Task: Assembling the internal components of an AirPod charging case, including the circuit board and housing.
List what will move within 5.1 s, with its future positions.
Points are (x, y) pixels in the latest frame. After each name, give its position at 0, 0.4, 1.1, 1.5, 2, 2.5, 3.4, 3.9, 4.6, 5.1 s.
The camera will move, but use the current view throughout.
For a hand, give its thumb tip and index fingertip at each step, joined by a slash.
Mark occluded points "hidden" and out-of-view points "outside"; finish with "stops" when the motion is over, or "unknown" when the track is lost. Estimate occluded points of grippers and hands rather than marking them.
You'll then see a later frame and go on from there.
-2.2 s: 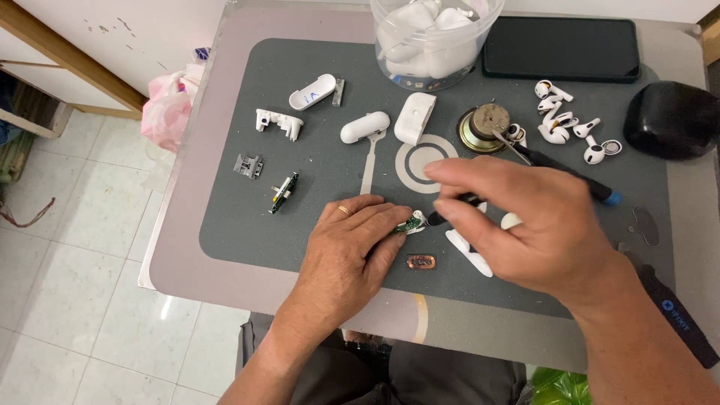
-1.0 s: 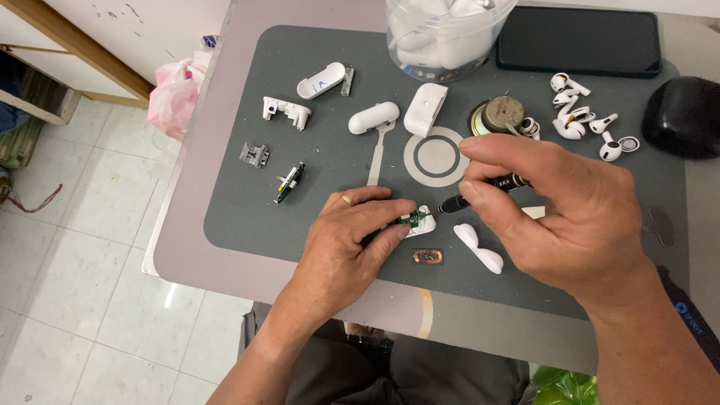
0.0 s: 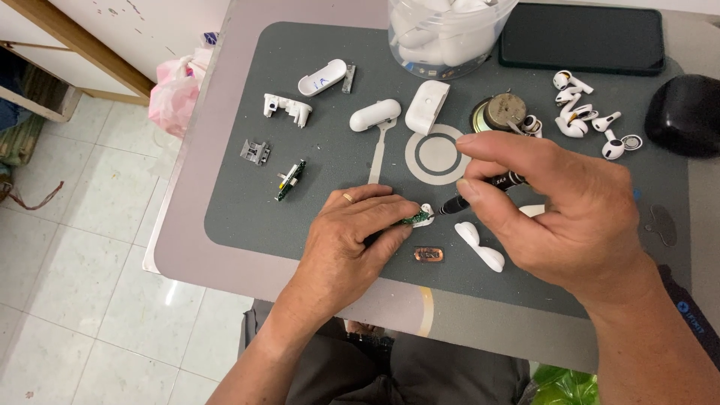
black precision screwdriver: (488, 188) (481, 188) (484, 182) (491, 172) (504, 169) (499, 173) (479, 201) (479, 197) (475, 208) (464, 202)
right hand: (468, 177)/(471, 143) (463, 178)/(465, 143) (464, 173)/(464, 135) (471, 160)/(474, 126) (481, 156)/(490, 119) (475, 161)/(479, 127) (461, 186)/(456, 170) (464, 182)/(458, 164) (437, 195)/(451, 175) (458, 193)/(439, 154)

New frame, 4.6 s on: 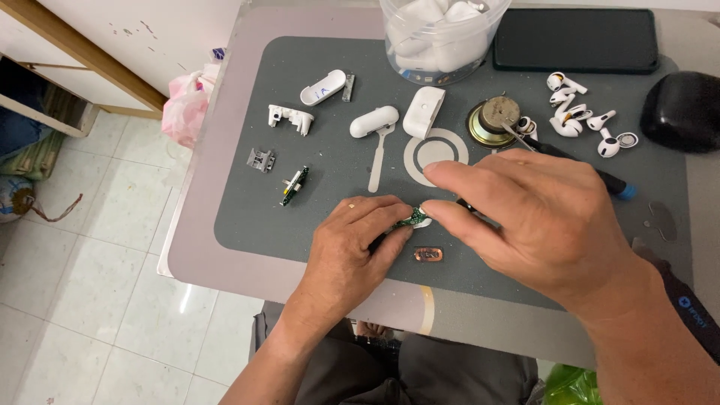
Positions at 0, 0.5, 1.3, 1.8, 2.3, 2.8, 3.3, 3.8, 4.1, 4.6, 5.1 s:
black precision screwdriver: (466, 206) (456, 201) (430, 209) (431, 208) (435, 207) (437, 206) (436, 198) (441, 196) (441, 202) (444, 185) (479, 251)
white inner housing with green circuit board: (412, 218) (407, 223) (408, 226) (405, 225) (402, 227) (402, 226) (403, 226) (405, 226) (407, 225) (404, 222) (394, 208)
left hand: (408, 226)/(410, 210) (405, 231)/(407, 214) (397, 230)/(407, 218) (378, 230)/(409, 214) (382, 245)/(406, 212) (384, 245)/(406, 211) (387, 243)/(405, 211) (387, 243)/(406, 212) (388, 242)/(408, 211) (395, 229)/(403, 207) (378, 228)/(381, 179)
right hand: (431, 195)/(442, 176) (450, 192)/(430, 156) (418, 208)/(395, 181) (415, 204)/(389, 169) (412, 205)/(391, 154) (420, 199)/(393, 154) (420, 205)/(392, 127) (420, 197)/(400, 146) (423, 199)/(397, 151) (431, 168)/(394, 114) (404, 218)/(413, 205)

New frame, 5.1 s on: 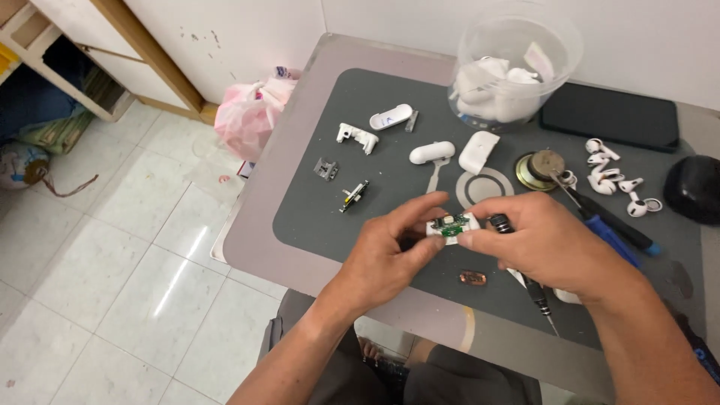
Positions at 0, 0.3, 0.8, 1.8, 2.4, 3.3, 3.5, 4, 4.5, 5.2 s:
black precision screwdriver: (526, 276) (533, 276) (537, 275) (536, 281) (530, 278) (520, 248) (520, 249) (518, 253) (489, 240) (605, 326)
white inner housing with green circuit board: (452, 227) (457, 223) (460, 226) (461, 235) (452, 226) (457, 240) (458, 239) (458, 233) (442, 233) (439, 237)
left hand: (439, 242)/(447, 199) (442, 248)/(452, 204) (448, 246)/(455, 213) (448, 239)/(457, 230) (437, 236)/(444, 222) (415, 232)/(437, 228) (413, 233)/(436, 227) (432, 234)/(438, 219) (431, 239)/(440, 223) (429, 246)/(441, 232)
right hand: (462, 237)/(465, 229) (471, 230)/(469, 221) (471, 232)/(470, 240) (471, 242)/(473, 230) (469, 253)/(456, 209) (469, 261)/(464, 225) (471, 259)/(466, 225) (473, 250)/(469, 225) (459, 244)/(473, 234) unknown

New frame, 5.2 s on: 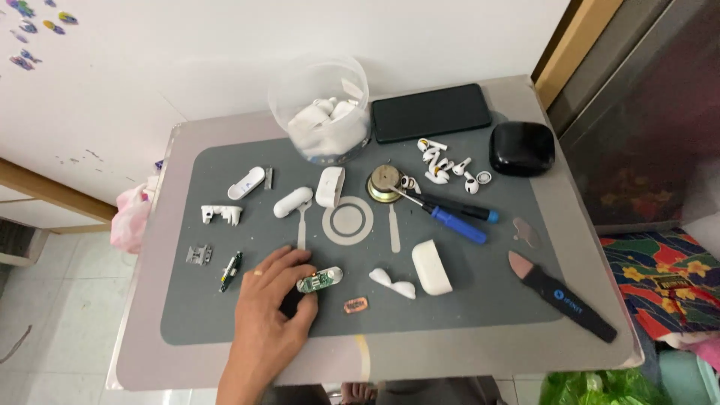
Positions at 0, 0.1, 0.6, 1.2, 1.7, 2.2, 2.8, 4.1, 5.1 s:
black precision screwdriver: (464, 334) (483, 343) (575, 388) (512, 370) (437, 326) outside stops
white double-cup lid liner: (393, 282) (393, 282) (393, 282) (421, 305) (378, 294) (389, 307) (393, 306) (396, 312) (388, 294)
white oval lid with blue marking: (245, 183) (245, 183) (245, 183) (245, 183) (245, 183) (245, 183) (245, 183) (250, 188) (257, 246)
left hand: (308, 295)/(316, 277) (310, 298)/(316, 282) (294, 303)/(295, 274) (404, 307)/(415, 304) (374, 316)/(370, 290) (362, 337)/(374, 321) (352, 331)/(382, 309) (248, 203)/(242, 199) (247, 254)/(240, 240)

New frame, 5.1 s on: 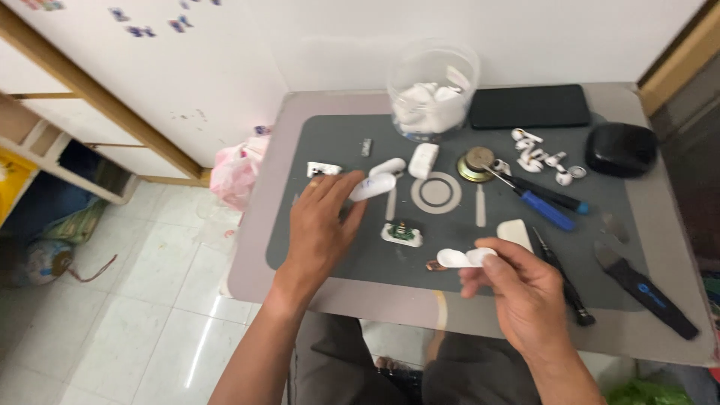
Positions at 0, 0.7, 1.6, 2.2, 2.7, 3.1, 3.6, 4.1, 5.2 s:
white double-cup lid liner: (467, 258) (517, 246) (525, 241) (526, 258) (546, 304) (524, 335) (475, 321) (480, 327) (483, 328)
white oval lid with blue marking: (372, 187) (459, 254) (474, 254) stops
gray metal hinge: (302, 202) (302, 202) (298, 201) (306, 243) (430, 282) (428, 281) (428, 282) (426, 287) (412, 297)
left hand: (361, 194)/(362, 178) (459, 269)/(452, 270) (298, 206)/(289, 203) (303, 244)/(299, 226) (424, 287)/(433, 274) (424, 290)/(424, 270) (417, 293)/(422, 274) (411, 300)/(419, 272) (418, 304)/(420, 295)
right hand: (489, 259)/(477, 244) (525, 256)/(524, 242) (527, 256)/(517, 243) (532, 261)/(539, 251) (546, 284)/(548, 292) (505, 287)/(520, 317) (442, 297)/(441, 291) (448, 295)/(443, 301) (461, 296)/(451, 297)

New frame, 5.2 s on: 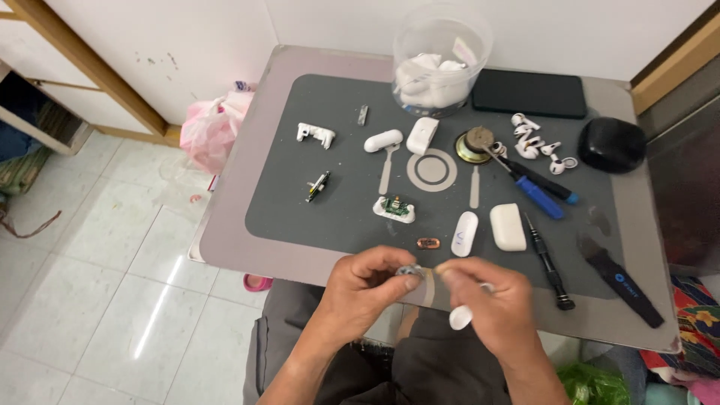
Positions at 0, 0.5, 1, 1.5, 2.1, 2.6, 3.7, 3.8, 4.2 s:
white double-cup lid liner: (470, 307) (520, 298) (506, 288) (535, 276) (481, 221) stops
white oval lid with blue marking: (465, 234) (465, 234) (465, 234) (485, 215) (467, 289) (460, 278) (464, 258) (465, 255) (463, 250)
gray metal hinge: (409, 271) (451, 239) hidden hidden hidden hidden (463, 252) (465, 250) (459, 244)
left hand: (415, 279)/(418, 270) (452, 245)/(452, 222) (458, 228)/(468, 210) (466, 232)/(478, 244) (475, 303)/(479, 289) (448, 266)/(462, 246) (460, 259)/(482, 249) (460, 256)/(487, 243) (460, 259)/(469, 245)
right hand: (454, 274)/(443, 275) (505, 268)/(498, 259) (507, 259)/(494, 240) (548, 245)/(548, 230) (483, 294)/(467, 270) (464, 248)/(444, 233) (473, 251)/(451, 229) (477, 255)/(451, 228) (479, 258)/(457, 222)

